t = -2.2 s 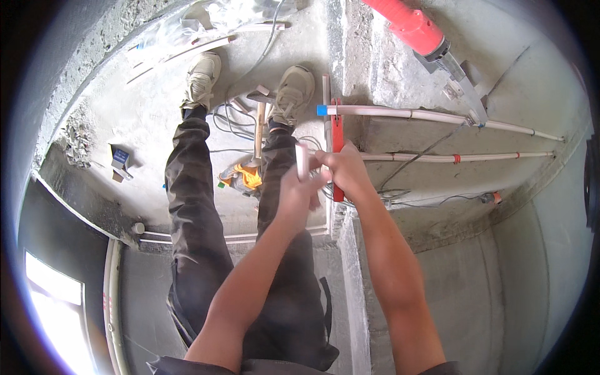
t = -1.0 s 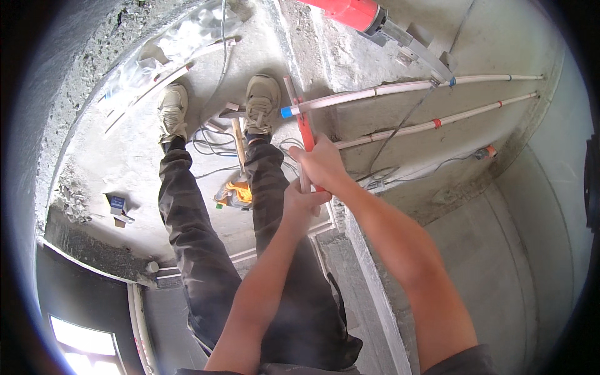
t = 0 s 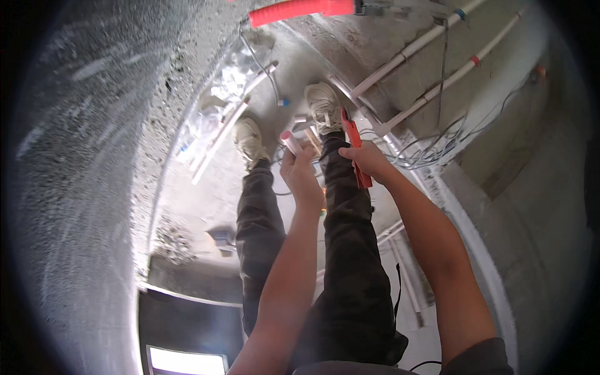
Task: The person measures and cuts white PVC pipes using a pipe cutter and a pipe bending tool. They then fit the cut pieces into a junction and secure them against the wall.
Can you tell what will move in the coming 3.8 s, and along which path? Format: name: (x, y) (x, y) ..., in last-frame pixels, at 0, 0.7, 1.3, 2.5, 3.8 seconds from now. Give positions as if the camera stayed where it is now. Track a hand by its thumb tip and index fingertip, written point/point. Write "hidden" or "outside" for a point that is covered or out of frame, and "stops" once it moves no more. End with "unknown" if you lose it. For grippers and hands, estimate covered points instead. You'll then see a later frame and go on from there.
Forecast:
short white pipe with red stripe: (292, 144) (300, 104) (325, 76) (331, 69) (336, 73)
red pipe cutter: (355, 145) (306, 161) (318, 120) (328, 109) (318, 108)
left hand: (311, 146)/(309, 143) (309, 109)/(308, 97) (331, 85)/(330, 77) (334, 75)/(331, 67) (338, 80)/(334, 71)
right hand: (341, 151)/(351, 158) (293, 164)/(296, 167) (301, 113)/(306, 110) (310, 100)/(313, 97) (306, 96)/(324, 95)

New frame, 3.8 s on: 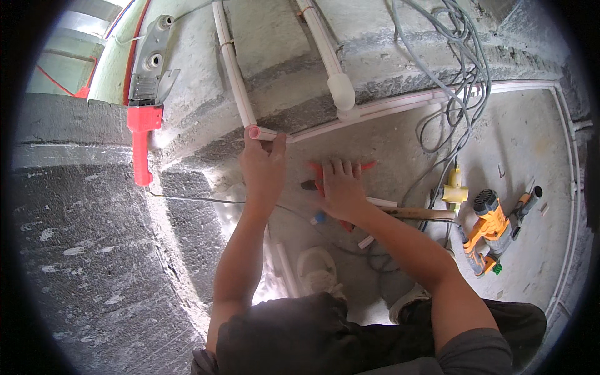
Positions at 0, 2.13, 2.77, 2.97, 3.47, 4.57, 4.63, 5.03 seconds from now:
short white pipe with red stripe: (269, 135) (256, 133) (258, 135) (257, 136) (257, 138) (248, 141) (249, 143) (249, 135)
left hand: (280, 136)/(269, 135) (266, 131)/(263, 133) (261, 134)/(253, 129) (256, 137)/(247, 130) (255, 133)/(247, 132) (251, 137)/(227, 130) (252, 136)/(228, 129) (256, 127)/(234, 123)
right hand: (316, 184)/(330, 162) (280, 133)/(279, 133) (282, 134)/(281, 137) (282, 134)/(284, 138) (282, 136)/(283, 140) (280, 144)/(279, 140) (279, 145)/(279, 140) (276, 136)/(280, 130)

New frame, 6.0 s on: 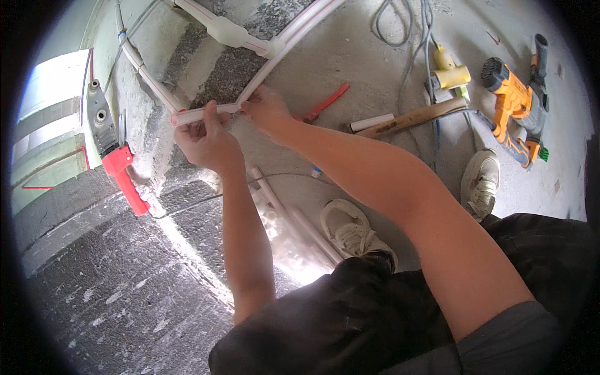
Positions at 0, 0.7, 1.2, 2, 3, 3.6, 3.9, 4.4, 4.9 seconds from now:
short white pipe with red stripe: (204, 114) (202, 137) (211, 162) (204, 128) (196, 147) (196, 147) (204, 132) stops
left hand: (211, 105)/(194, 110) (187, 142)/(183, 135) (191, 172)/(198, 163) (205, 124)/(194, 125) (205, 136)/(189, 138) (206, 138)/(192, 137) (208, 130)/(196, 124) (193, 129)/(190, 125) (192, 126)/(189, 126)
right hand: (242, 106)/(242, 99) (245, 111)/(244, 108) (247, 109)/(244, 109) (246, 110)/(242, 108) (249, 118)/(248, 110) (251, 120)/(250, 111) (249, 113)/(248, 104) (248, 113)/(247, 107) (244, 111)/(243, 107)

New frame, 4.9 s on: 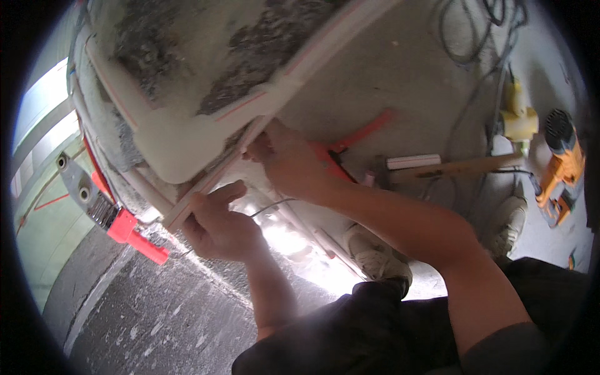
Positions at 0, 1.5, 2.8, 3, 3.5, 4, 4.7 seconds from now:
short white pipe with red stripe: (202, 190) (204, 184) (207, 206) (228, 218) (245, 257) (241, 276) (241, 238)
red pipe cutter: (339, 152) (339, 152) (339, 152) (339, 152) (339, 152) (339, 152) (316, 205)
left hand: (191, 195)/(186, 181) (191, 190)/(185, 174) (204, 214)/(194, 191) (215, 233)/(203, 194) (227, 263)/(243, 213) (219, 280)/(241, 235) (234, 230)/(242, 219)
right hand: (253, 142)/(251, 132) (251, 141)/(249, 128) (263, 155)/(265, 138) (271, 146)/(274, 132) (374, 195)/(357, 150) (369, 185)/(347, 130) (352, 246)/(325, 179)

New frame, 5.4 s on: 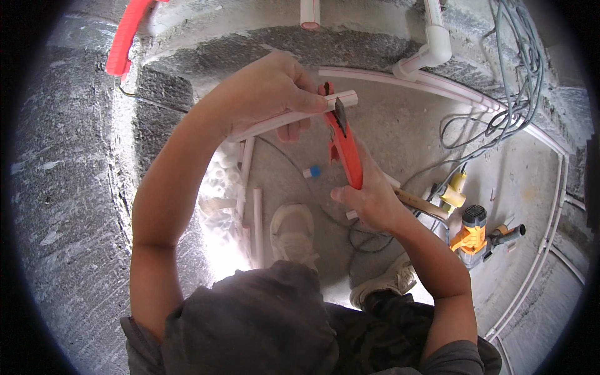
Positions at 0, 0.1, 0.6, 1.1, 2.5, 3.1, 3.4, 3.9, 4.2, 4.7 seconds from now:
short white pipe with red stripe: (292, 116) (295, 117) (314, 101) (314, 95) (311, 102) (311, 101) (313, 100) (315, 98) (311, 96) (304, 102)
red pipe cutter: (344, 139) (343, 140) (341, 135) (337, 127) (338, 132) (337, 132) (337, 132) (336, 131) (329, 130) (302, 133)
left hand: (323, 107)/(316, 111) (324, 107)/(316, 110) (324, 102)/(318, 107) (325, 93)/(317, 95) (320, 100)/(310, 107) (320, 99)/(310, 106) (321, 98)/(310, 104) (320, 93)/(316, 96) (317, 93)/(308, 100) (312, 101)/(302, 102)
right hand: (340, 193)/(345, 130) (338, 192)/(345, 133) (329, 172)/(339, 138) (327, 160)/(335, 140) (333, 173)/(336, 136) (330, 173)/(336, 134) (328, 171)/(334, 133) (327, 162)/(334, 132) (327, 158)/(332, 131) (299, 147)/(311, 142)

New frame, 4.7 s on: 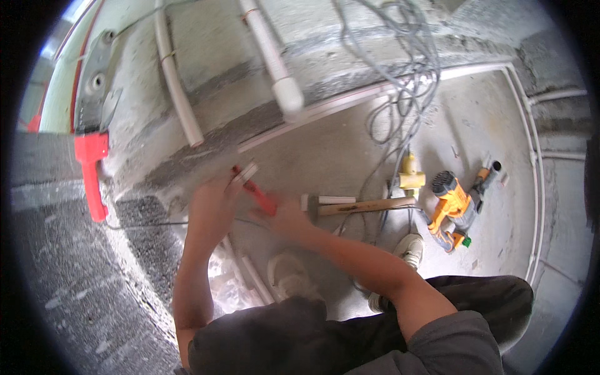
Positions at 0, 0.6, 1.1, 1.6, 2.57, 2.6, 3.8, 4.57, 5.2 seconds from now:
short white pipe with red stripe: (234, 183) (223, 193) (427, 177) (396, 205) hidden hidden (462, 297) (303, 270) (222, 287)
red pipe cutter: (259, 195) (240, 198) (246, 202) (252, 206) stops
red-handled pipe welding tool: (91, 145) (91, 145) (91, 145) (91, 145) hidden hidden (468, 289) (424, 298) (455, 281)
left hand: (237, 181)/(234, 182) (240, 185)/(238, 171) (426, 192)/(416, 185) (393, 211)/(385, 206) (86, 203)/(50, 192) (99, 215)/(56, 206) (452, 297)/(440, 296) (296, 290)/(290, 286) (237, 295)/(225, 296)
right hand: (254, 213)/(264, 203) (249, 215)/(253, 195) (496, 239)/(496, 234) (462, 302)/(461, 303) (435, 314)/(433, 307) (436, 313)/(433, 304) (459, 314)/(459, 306) (404, 306)/(406, 299) (409, 309)/(404, 306)

